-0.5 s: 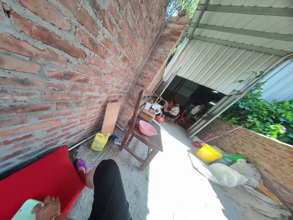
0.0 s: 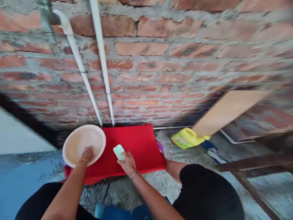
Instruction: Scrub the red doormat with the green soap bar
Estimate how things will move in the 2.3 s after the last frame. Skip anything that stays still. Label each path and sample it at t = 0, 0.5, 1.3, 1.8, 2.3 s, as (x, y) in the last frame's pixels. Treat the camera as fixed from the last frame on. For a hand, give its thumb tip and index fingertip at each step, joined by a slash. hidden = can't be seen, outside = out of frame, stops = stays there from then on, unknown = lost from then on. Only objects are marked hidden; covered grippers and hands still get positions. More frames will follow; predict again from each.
light green soap bar: (119, 152) (134, 151) (122, 159) (114, 165) (150, 158)
right hand: (118, 161)/(119, 156) (130, 157)/(132, 153) unknown

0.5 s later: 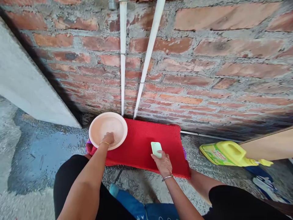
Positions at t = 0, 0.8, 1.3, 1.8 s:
light green soap bar: (157, 150) (143, 154) (134, 157) (177, 163)

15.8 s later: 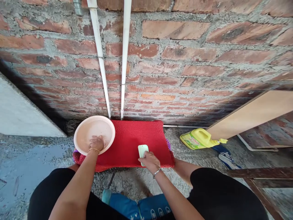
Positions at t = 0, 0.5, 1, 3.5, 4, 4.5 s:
light green soap bar: (143, 152) (126, 141) (149, 140) (172, 141) (150, 135) (129, 129)
right hand: (140, 159)/(143, 158) (126, 144)/(129, 142) (144, 143)/(147, 143) (168, 148)/(172, 141) unknown

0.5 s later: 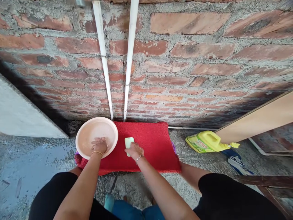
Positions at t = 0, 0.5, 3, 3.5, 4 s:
light green soap bar: (130, 144) (154, 144) (179, 145) (155, 138) (133, 132)
right hand: (129, 147)/(133, 145) (148, 146)/(152, 147) (175, 152)/(178, 145) unknown

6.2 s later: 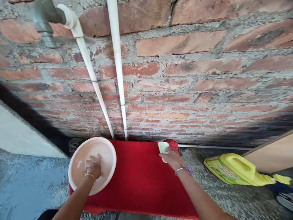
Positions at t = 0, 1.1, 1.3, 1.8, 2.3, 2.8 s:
light green soap bar: (163, 150) (164, 151) (136, 156) (141, 155) (137, 159) (133, 163)
right hand: (151, 152)/(154, 151) (158, 155)/(162, 153) (136, 161)/(138, 156) (141, 164)/(142, 158) unknown

